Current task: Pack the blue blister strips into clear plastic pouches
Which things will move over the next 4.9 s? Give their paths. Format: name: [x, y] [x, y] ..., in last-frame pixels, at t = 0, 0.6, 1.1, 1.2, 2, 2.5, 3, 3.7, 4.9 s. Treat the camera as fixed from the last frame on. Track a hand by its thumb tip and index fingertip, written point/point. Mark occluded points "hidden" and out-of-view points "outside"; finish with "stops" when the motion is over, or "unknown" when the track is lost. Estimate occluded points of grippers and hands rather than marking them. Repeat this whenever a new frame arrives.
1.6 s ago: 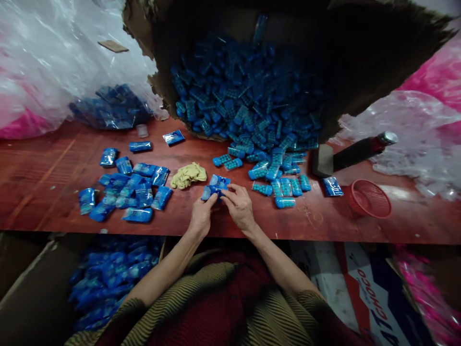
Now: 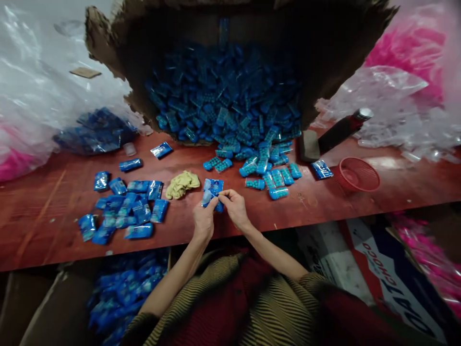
blue blister strip: [254, 184] [249, 183] [235, 193] [237, 189] [241, 188] [241, 188] [241, 188] [234, 192] [234, 203]
left hand: [218, 197]/[215, 197] [211, 199]/[214, 203] [209, 198]/[212, 205] [209, 198]/[213, 204] [214, 201]/[216, 202] [214, 200]/[212, 201] [213, 198]/[210, 205] [208, 201]/[213, 202] [208, 198]/[212, 202]
right hand: [219, 195]/[219, 195] [244, 187]/[242, 182] [234, 197]/[231, 187] [234, 197]/[232, 186] [224, 203]/[219, 187] [222, 204]/[223, 199] [222, 204]/[226, 205] [239, 195]/[236, 189] [234, 208]/[230, 200]

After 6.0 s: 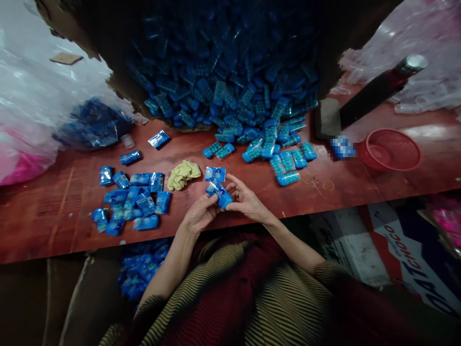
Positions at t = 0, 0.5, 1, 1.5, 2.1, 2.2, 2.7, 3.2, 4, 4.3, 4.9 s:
left hand: [221, 194]/[224, 188] [223, 195]/[227, 190] [225, 199]/[226, 189] [225, 194]/[228, 194] [224, 193]/[228, 192] [223, 192]/[226, 192] [220, 190]/[222, 193] [213, 188]/[218, 194] [201, 188]/[203, 192] [203, 184]/[203, 186] [217, 190]/[216, 193]
right hand: [224, 209]/[223, 176] [228, 209]/[225, 171] [232, 212]/[220, 185] [228, 198]/[220, 186] [227, 196]/[222, 175] [226, 197]/[222, 175] [225, 197]/[223, 174] [223, 204]/[223, 178] [220, 204]/[221, 179] [224, 198]/[226, 178] [222, 203]/[227, 180]

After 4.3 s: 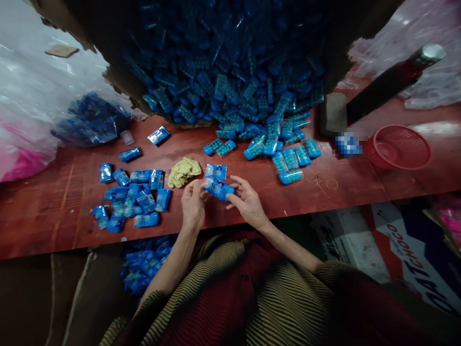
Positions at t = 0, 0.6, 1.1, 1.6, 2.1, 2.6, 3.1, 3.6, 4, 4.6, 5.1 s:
left hand: [203, 182]/[204, 184] [218, 188]/[217, 191] [222, 193]/[221, 193] [224, 195]/[226, 195] [223, 195]/[226, 194] [225, 195]/[228, 196] [222, 193]/[227, 197] [224, 195]/[228, 196] [226, 195]/[230, 192] [226, 193]/[231, 193] [218, 192]/[214, 191]
right hand: [225, 196]/[227, 176] [223, 201]/[228, 177] [224, 208]/[225, 175] [229, 202]/[224, 178] [228, 200]/[222, 180] [227, 208]/[220, 184] [227, 201]/[220, 184] [225, 205]/[220, 189] [225, 206]/[222, 188] [225, 201]/[222, 191] [227, 202]/[223, 190]

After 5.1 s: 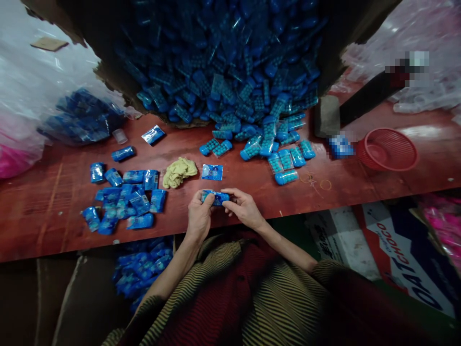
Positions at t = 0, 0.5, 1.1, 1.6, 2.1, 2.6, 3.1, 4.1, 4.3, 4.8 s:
blue printed plastic pouch: [214, 198] [208, 196] [209, 199] [212, 203] [211, 201] [203, 200] [204, 202] [201, 206] [202, 205] [195, 210]
blue blister strip: [220, 199] [214, 196] [214, 198] [216, 200] [213, 198] [209, 200] [212, 202] [207, 209] [207, 207] [201, 214]
left hand: [214, 193]/[209, 193] [206, 194]/[203, 193] [212, 200]/[210, 196] [217, 207]/[214, 200] [215, 208]/[212, 202] [204, 201]/[201, 197] [194, 198]/[196, 190] [187, 196]/[196, 190] [185, 198]/[192, 190] [180, 199]/[192, 195]
right hand: [223, 203]/[218, 192] [223, 197]/[220, 189] [222, 196]/[220, 196] [223, 198]/[218, 199] [219, 197]/[216, 200] [219, 200]/[214, 192] [214, 206]/[209, 197] [207, 213]/[209, 201] [208, 213]/[210, 202] [202, 221]/[207, 211]

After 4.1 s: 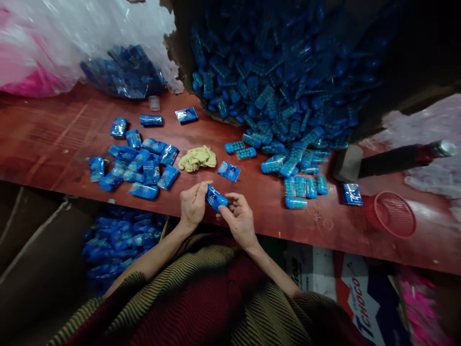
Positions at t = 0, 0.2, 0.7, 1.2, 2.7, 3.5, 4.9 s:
blue printed plastic pouch: [215, 198] [217, 197] [208, 200] [211, 205] [215, 205] [221, 205] [210, 192]
blue blister strip: [220, 203] [221, 201] [213, 206] [217, 209] [238, 191] stops
left hand: [206, 184]/[213, 181] [206, 185]/[212, 179] [200, 184]/[209, 185] [201, 194]/[205, 188] [211, 192]/[206, 198] [214, 195]/[212, 199] [204, 185]/[207, 189]
right hand: [220, 207]/[224, 197] [219, 207]/[224, 198] [213, 212]/[218, 205] [217, 211]/[222, 205] [223, 204]/[218, 199] [234, 201]/[227, 201] [235, 197]/[233, 187]

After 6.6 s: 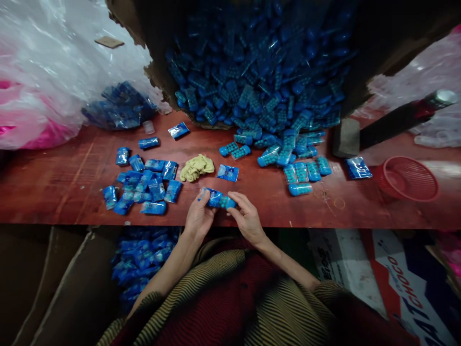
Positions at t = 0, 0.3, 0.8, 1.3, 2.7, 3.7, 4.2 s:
blue printed plastic pouch: [213, 198] [211, 196] [220, 197] [225, 192] [218, 185] [228, 187] [227, 185]
blue blister strip: [226, 202] [222, 205] [226, 205] [231, 202] [234, 193] [240, 194] [241, 191]
left hand: [210, 190]/[207, 191] [214, 191]/[216, 191] [218, 193]/[227, 189] [224, 195]/[236, 189] [230, 187]/[234, 185] [233, 185]/[235, 186] [237, 185]/[237, 185]
right hand: [228, 208]/[225, 194] [225, 210]/[220, 199] [227, 213]/[234, 180] [231, 213]/[233, 177] [237, 196]/[240, 191] [241, 201]/[241, 181] [242, 196]/[243, 184]

